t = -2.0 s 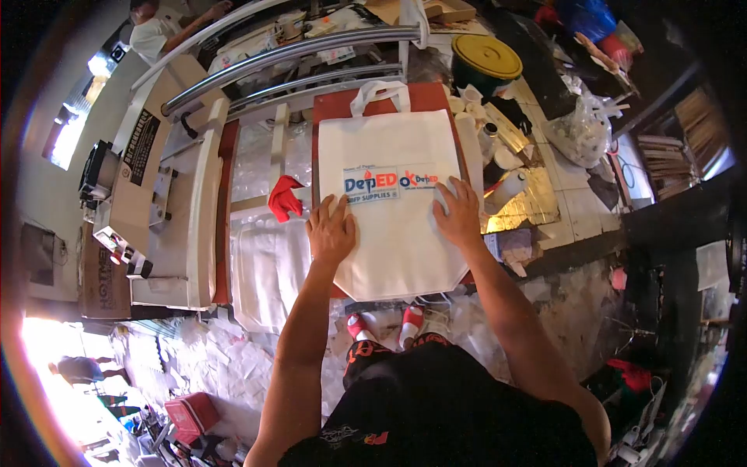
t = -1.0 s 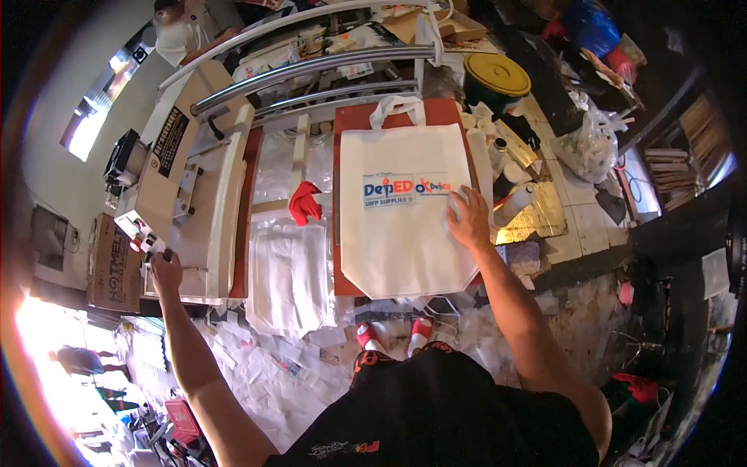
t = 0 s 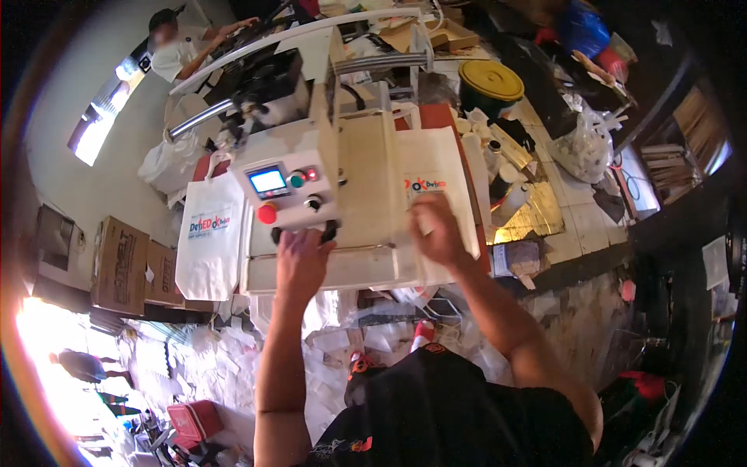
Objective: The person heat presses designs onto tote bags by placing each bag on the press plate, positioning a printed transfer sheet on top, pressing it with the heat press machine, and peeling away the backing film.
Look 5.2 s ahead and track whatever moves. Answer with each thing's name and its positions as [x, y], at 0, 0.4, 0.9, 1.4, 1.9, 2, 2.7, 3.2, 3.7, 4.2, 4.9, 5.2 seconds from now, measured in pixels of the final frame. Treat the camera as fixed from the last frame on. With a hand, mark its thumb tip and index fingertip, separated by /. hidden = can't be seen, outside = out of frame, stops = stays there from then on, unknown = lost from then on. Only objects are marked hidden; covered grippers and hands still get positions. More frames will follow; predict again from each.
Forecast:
heat press head with control box: [317, 181] [370, 180] [409, 165] stops
white tote bag: [315, 309] [315, 309] [315, 309] [315, 309] [315, 309] [315, 309] [315, 309] [315, 309] [264, 280] [262, 287] [233, 331] [250, 350]
transfer film sheet: [211, 224] [211, 224] [211, 224] [211, 224] [211, 224] [215, 224] [233, 352] hidden hidden hidden hidden hidden
left hand: [332, 243]/[322, 237] [294, 345]/[290, 327] [280, 406]/[280, 404] [246, 396]/[251, 396] [224, 380]/[225, 377] [207, 373]/[210, 373] [206, 357]/[209, 358] [218, 360]/[220, 361] [235, 381]/[237, 382] [238, 392]/[238, 390] [260, 331]/[270, 337] [280, 369]/[288, 371]
right hand: [413, 213]/[415, 210] [368, 242]/[374, 229] [384, 230]/[413, 220] [307, 240]/[298, 233] [229, 206]/[233, 198] [232, 206]/[236, 197] [241, 334]/[242, 328] [318, 291]/[331, 288] [332, 288]/[336, 286] [321, 287]/[327, 286] [306, 340]/[307, 337] [309, 346]/[319, 346]

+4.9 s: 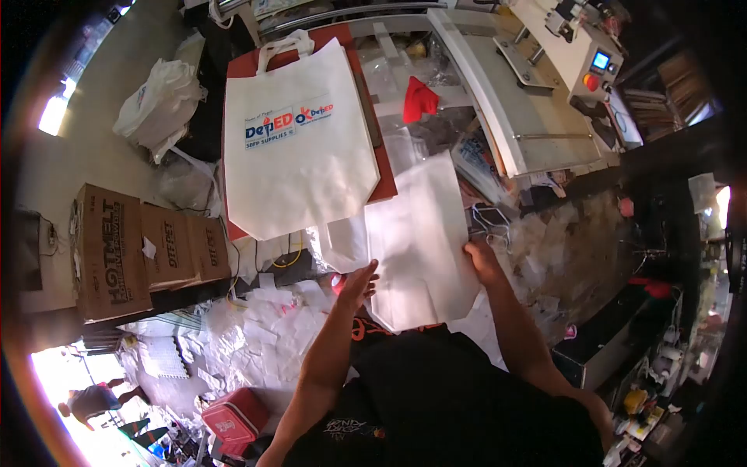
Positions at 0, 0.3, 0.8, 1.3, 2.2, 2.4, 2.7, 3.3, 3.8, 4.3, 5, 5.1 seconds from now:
white tote bag: [418, 245] [441, 263] [353, 262] [252, 98] [282, 129] [291, 129] [288, 134] [287, 137] [293, 138] stops
left hand: [375, 260]/[375, 268] [417, 300]/[411, 303] [229, 210]/[189, 171] [192, 129]/[194, 130] [252, 120]/[244, 104] [269, 92]/[262, 78] [275, 130]/[266, 109] [226, 205]/[221, 202] [235, 206]/[228, 197] [240, 291]/[239, 292] [379, 293]/[374, 295] [382, 291]/[377, 288]
right hand: [463, 245]/[457, 244] [479, 247]/[475, 249] [467, 149]/[467, 133] [340, 62]/[337, 61] [305, 119]/[305, 92] [305, 122]/[307, 98] [305, 123]/[308, 97] [368, 156]/[383, 151] [368, 159]/[378, 152] [483, 195]/[487, 199] [502, 177]/[507, 173] [501, 180]/[505, 175]

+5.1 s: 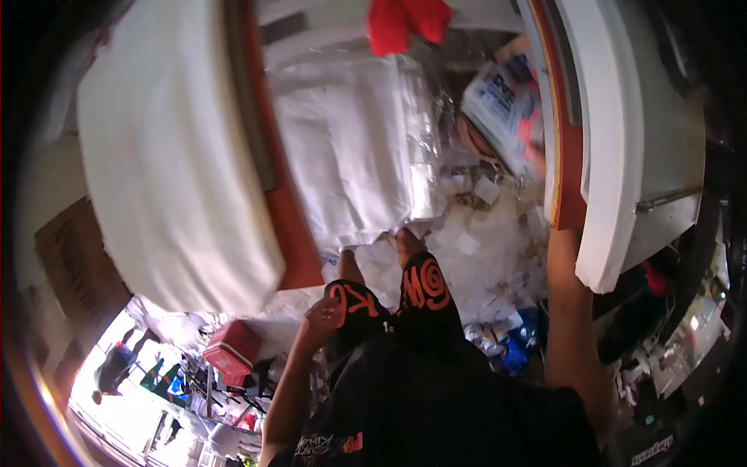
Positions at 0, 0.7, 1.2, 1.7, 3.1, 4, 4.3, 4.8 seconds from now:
heat press head with control box: [642, 123] [642, 123] [642, 123] [642, 123] hidden [115, 66] [83, 127] [74, 135]
transfer film sheet: [523, 117] [224, 263] [146, 132] [148, 130] [148, 134] hidden hidden hidden
left hand: [340, 307]/[336, 296] [146, 305]/[128, 260] [92, 190]/[72, 177] [114, 233]/[92, 208] [246, 329]/[243, 328] [332, 348]/[332, 342] [357, 363]/[360, 359] [363, 361]/[364, 356]
right hand: [533, 151]/[541, 143] [197, 327]/[184, 269] [152, 207]/[123, 158] [164, 201]/[148, 147] [720, 210]/[724, 212] [137, 425]/[133, 405] [101, 381]/[88, 349] [533, 356]/[538, 352]

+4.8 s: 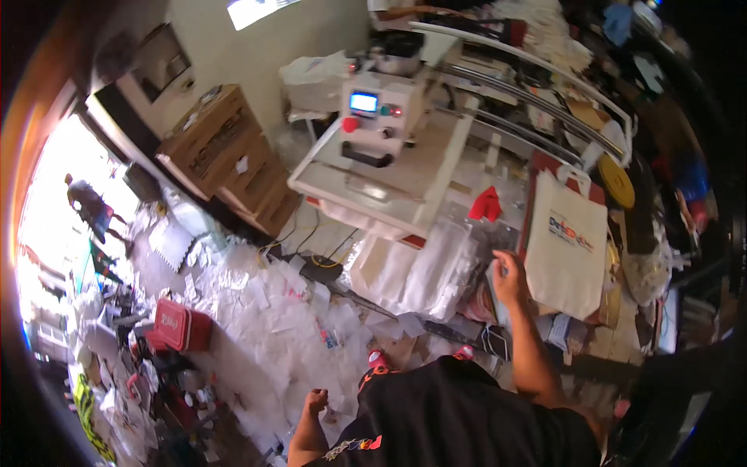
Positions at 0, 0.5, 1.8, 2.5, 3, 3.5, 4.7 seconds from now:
white tote bag: [409, 274] [409, 274] [415, 280] [448, 282] [561, 287] [638, 190] [562, 245]
transfer film sheet: [571, 232] [572, 235] [373, 423] hidden hidden hidden hidden
left hand: [325, 386]/[326, 388] [430, 368]/[423, 366] [362, 456]/[366, 459] [383, 332]/[386, 340] [546, 223]/[530, 188] [597, 165]/[597, 148] [440, 316]/[432, 310]
right hand: [496, 259]/[497, 251] [599, 240]/[604, 235] [441, 270]/[448, 276] [462, 279]/[460, 270] [627, 271]/[625, 259] [677, 247]/[679, 239] [569, 328]/[570, 329]

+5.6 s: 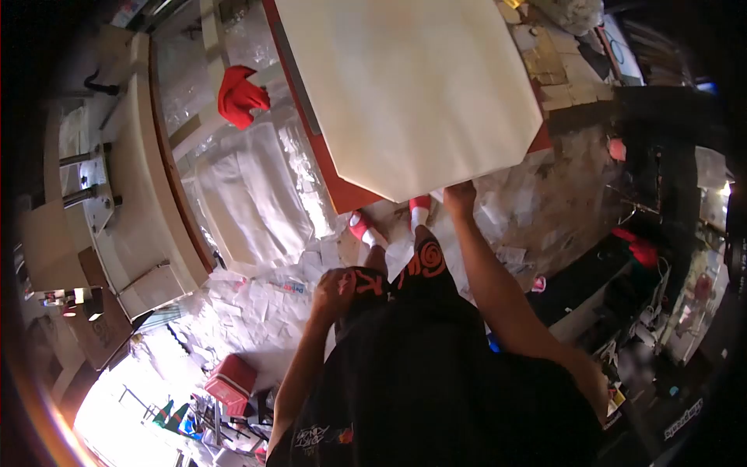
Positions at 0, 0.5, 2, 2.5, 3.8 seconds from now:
heat press head with control box: [93, 198] [93, 198] [93, 198] [93, 198] [82, 211]
transfer film sheet: [439, 194] [461, 151] [413, 28] stops
left hand: [350, 279]/[350, 272] [377, 190]/[374, 170] [375, 84]/[352, 51] [372, 84]/[347, 52] [109, 283]/[93, 287]
right hand: [444, 176]/[445, 167] [526, 91]/[522, 85] [485, 61]/[490, 33] [488, 61]/[494, 32] [573, 199]/[575, 199]

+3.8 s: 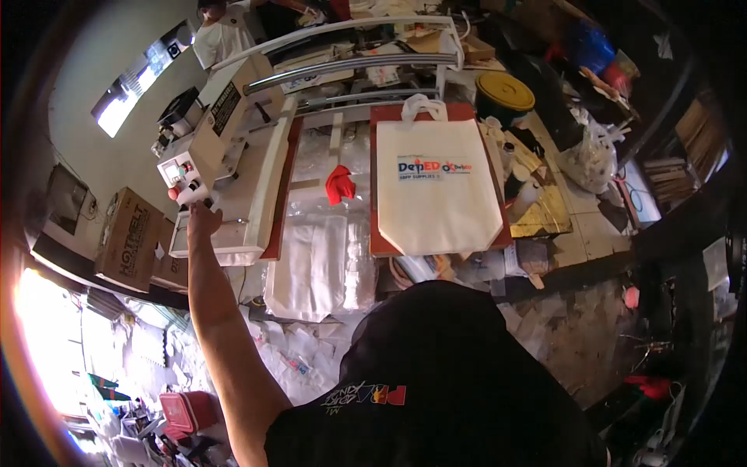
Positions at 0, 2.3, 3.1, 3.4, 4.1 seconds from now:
heat press head with control box: [219, 169] [437, 145] stops
transfer film sheet: hidden [216, 193] [185, 259] hidden hidden
left hand: [220, 206]/[204, 201] [225, 336]/[227, 334] [210, 346]/[212, 340] [213, 325]/[215, 323] [225, 359]/[227, 360]
right hand: [554, 308]/[558, 311] [291, 201]/[292, 192] [209, 253]/[210, 250] [353, 356]/[356, 358] [334, 267]/[347, 268]

